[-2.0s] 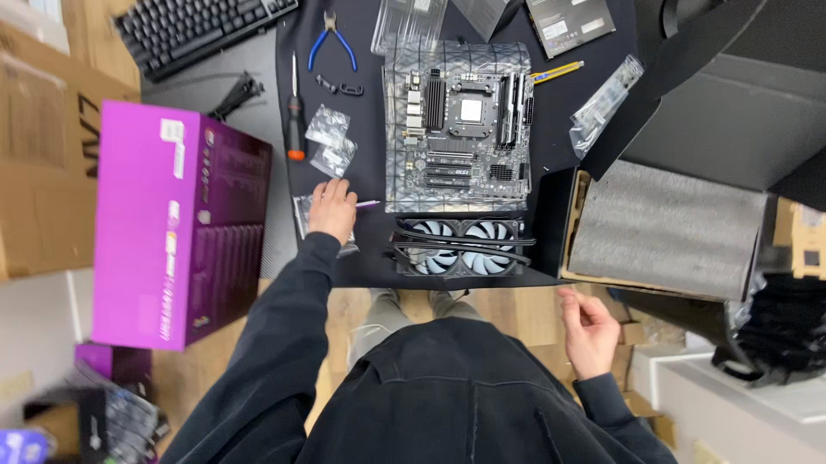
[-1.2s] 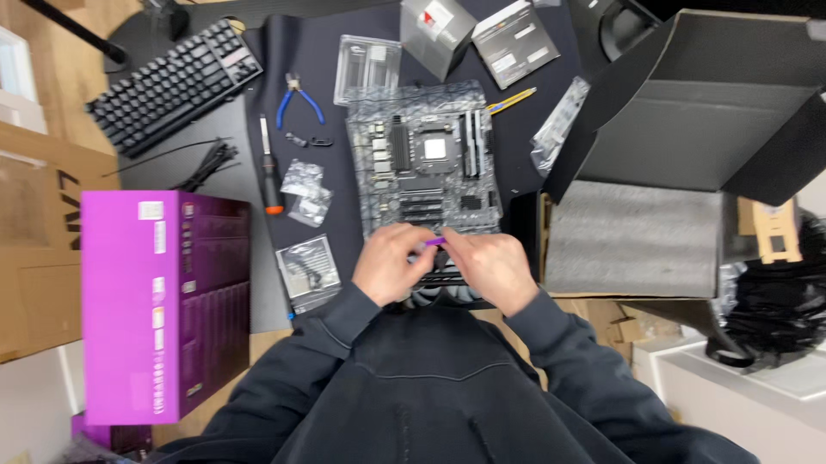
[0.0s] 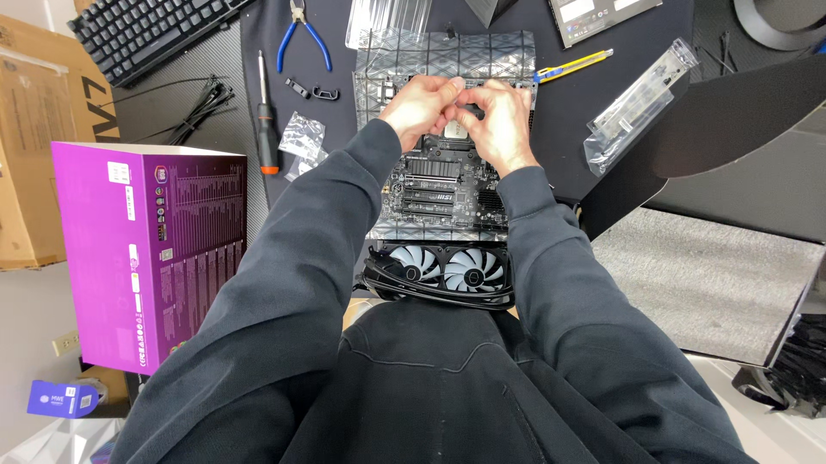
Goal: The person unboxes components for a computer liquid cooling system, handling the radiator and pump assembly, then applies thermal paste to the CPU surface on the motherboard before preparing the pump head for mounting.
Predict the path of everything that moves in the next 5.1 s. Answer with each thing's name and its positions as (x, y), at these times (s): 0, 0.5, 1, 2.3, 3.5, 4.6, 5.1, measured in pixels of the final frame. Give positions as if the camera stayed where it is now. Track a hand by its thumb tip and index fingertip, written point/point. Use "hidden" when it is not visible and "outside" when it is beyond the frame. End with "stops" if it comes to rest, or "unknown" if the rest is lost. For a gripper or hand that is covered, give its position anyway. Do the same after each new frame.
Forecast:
left hand: (461, 80)/(467, 104) (459, 81)/(465, 103) (460, 83)/(467, 103) (466, 84)/(472, 107) (471, 88)/(475, 109) stops
right hand: (449, 110)/(454, 104) (451, 108)/(456, 110) (450, 109)/(459, 112) (457, 114)/(460, 115) (455, 116)/(461, 117) (458, 120)/(463, 122) (461, 122)/(465, 121)

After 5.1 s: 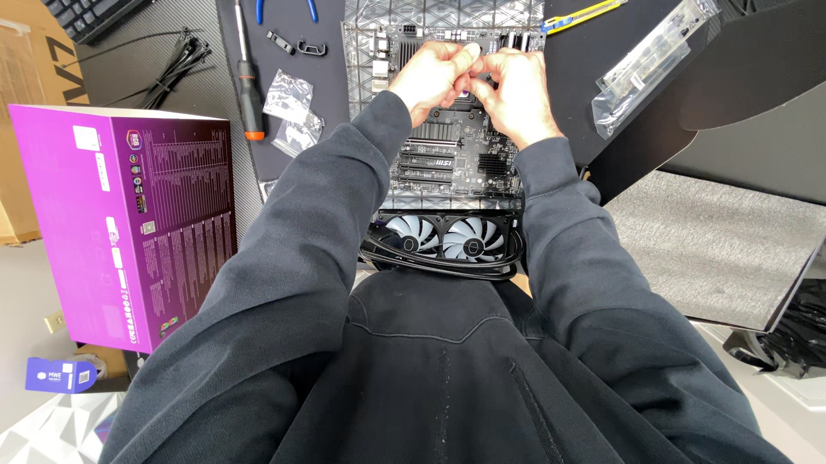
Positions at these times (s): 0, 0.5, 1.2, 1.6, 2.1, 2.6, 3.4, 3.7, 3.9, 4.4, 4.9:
left hand: (476, 46)/(480, 73) (479, 36)/(482, 62) (475, 48)/(479, 72) (475, 39)/(479, 65) (476, 30)/(480, 57) (474, 31)/(482, 56) (467, 36)/(470, 64) (464, 38)/(463, 64) (462, 41)/(464, 65) (455, 45)/(461, 69) (453, 48)/(457, 72)
right hand: (462, 83)/(467, 81) (470, 67)/(471, 72) (460, 80)/(466, 82) (463, 72)/(463, 80) (469, 68)/(464, 70) (468, 65)/(461, 65) (458, 73)/(455, 71) (454, 74)/(453, 72) (453, 76)/(453, 74) (447, 80)/(449, 76) (446, 82)/(446, 79)

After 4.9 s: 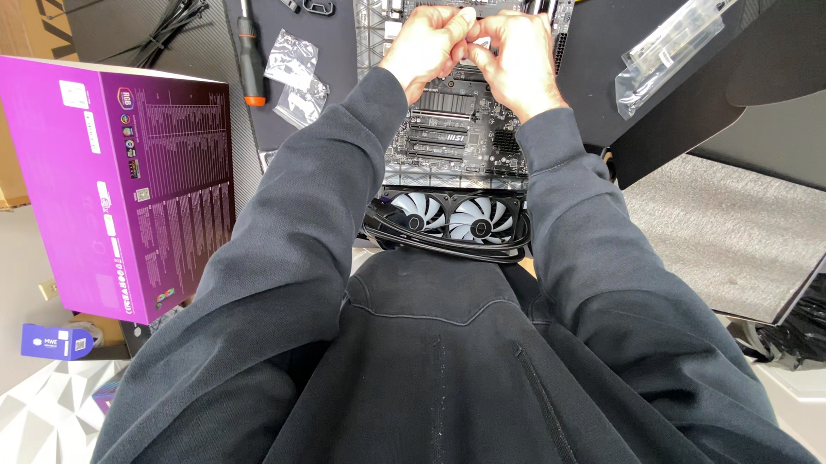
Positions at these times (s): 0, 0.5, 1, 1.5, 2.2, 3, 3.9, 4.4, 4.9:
left hand: (473, 10)/(476, 38) (478, 2)/(462, 35) (477, 4)/(466, 39) (480, 2)/(467, 34) (487, 7)/(472, 32) (499, 11)/(490, 39) (493, 16)/(481, 43) (488, 20)/(469, 42) (487, 20)/(487, 38)
right hand: (462, 50)/(463, 46) (467, 32)/(462, 41) (469, 43)/(465, 45) (468, 32)/(466, 40) (475, 32)/(470, 39) (488, 43)/(483, 42) (477, 47)/(473, 48) stops

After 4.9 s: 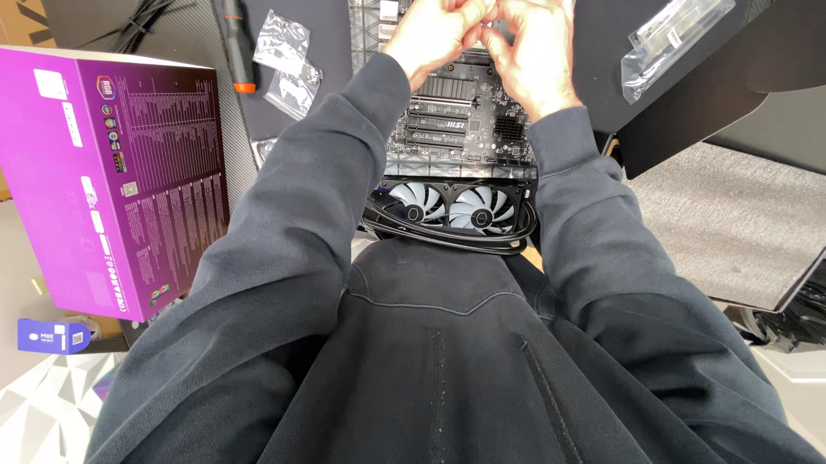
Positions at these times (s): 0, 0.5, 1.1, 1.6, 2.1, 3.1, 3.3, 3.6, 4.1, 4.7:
purple thermal paste syringe: hidden (467, 19) (463, 39) (299, 296) (264, 451) outside outside outside (411, 433) hidden
left hand: (488, 2)/(487, 22) outside/(478, 14) (450, 9)/(408, 78) (267, 307)/(281, 291) (244, 458)/(271, 434) outside outside outside (356, 428)/(348, 368) (402, 386)/(415, 378)
right hand: (475, 31)/(470, 34) (553, 87)/(517, 97) (530, 204)/(526, 180) (438, 337)/(429, 317) outside/(342, 462) outside outside outside (452, 452)/(448, 454) outside

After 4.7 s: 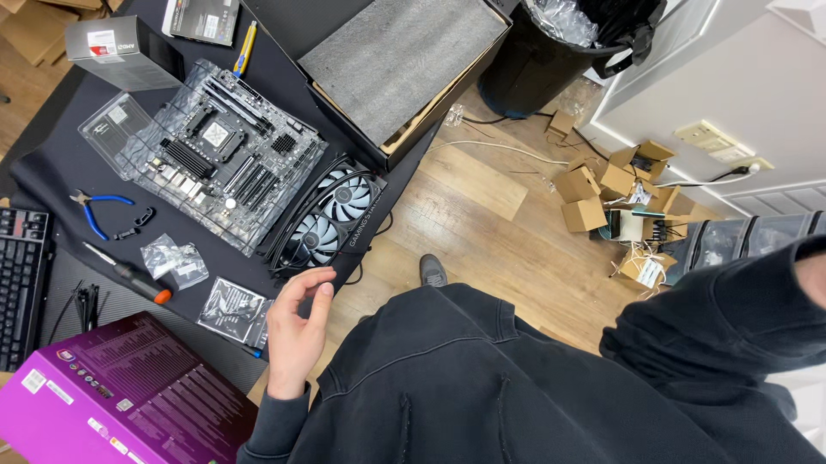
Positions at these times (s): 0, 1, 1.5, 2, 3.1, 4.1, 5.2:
small clear screw bag: (187, 267) (187, 267) (187, 267) (187, 267) (268, 292) (304, 295) (291, 291)
black pump head with copper plate: (287, 255) (287, 255) (285, 269) stops
left hand: (326, 284)/(335, 274) (359, 318)/(361, 311) (313, 332)/(314, 326) (248, 330)/(251, 325) (251, 293)/(251, 289) (289, 308)/(294, 300) (279, 311)/(269, 302)
right hand: (579, 206)/(560, 201) (465, 231)/(466, 228) (303, 280)/(262, 249) (277, 282)/(264, 265) (242, 289)/(236, 288) (285, 298)/(296, 299) (294, 278)/(282, 281)

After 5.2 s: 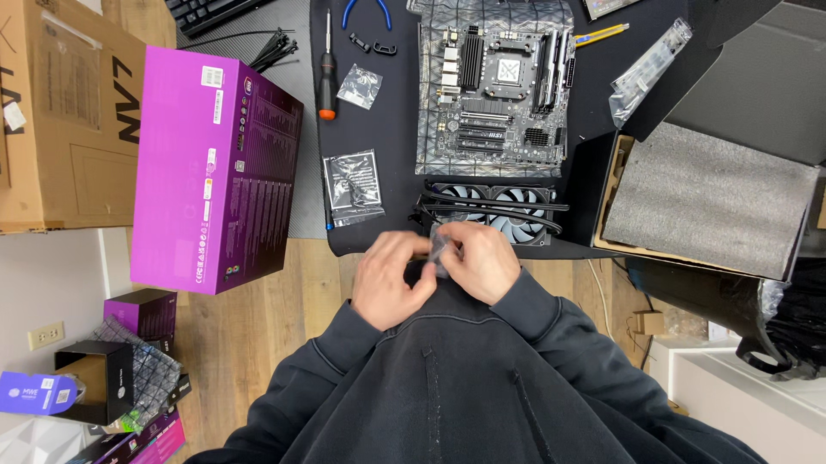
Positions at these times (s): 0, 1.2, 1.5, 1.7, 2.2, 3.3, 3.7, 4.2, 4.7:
small clear screw bag: (439, 250) (367, 170) (378, 161) (382, 164) (384, 169) (345, 100) stops
black pump head with copper plate: (430, 214) (430, 214) (430, 214) (430, 214) (430, 214) (430, 214) (430, 214) (433, 216) (471, 193)
left hand: (429, 264)/(432, 251) (379, 189)/(367, 188) (388, 179)/(371, 181) (386, 179)/(365, 173) (392, 172)/(370, 176) (394, 216)/(395, 213) (394, 215)/(401, 209) (399, 229)/(401, 225) (399, 212)/(394, 196)
right hand: (450, 245)/(438, 233) (468, 222)/(458, 220) (479, 225)/(469, 225) (486, 223)/(474, 223) (485, 226)/(476, 225) (504, 225)/(498, 223) (441, 228)/(448, 190) (435, 238)/(448, 199) (470, 227)/(482, 169)

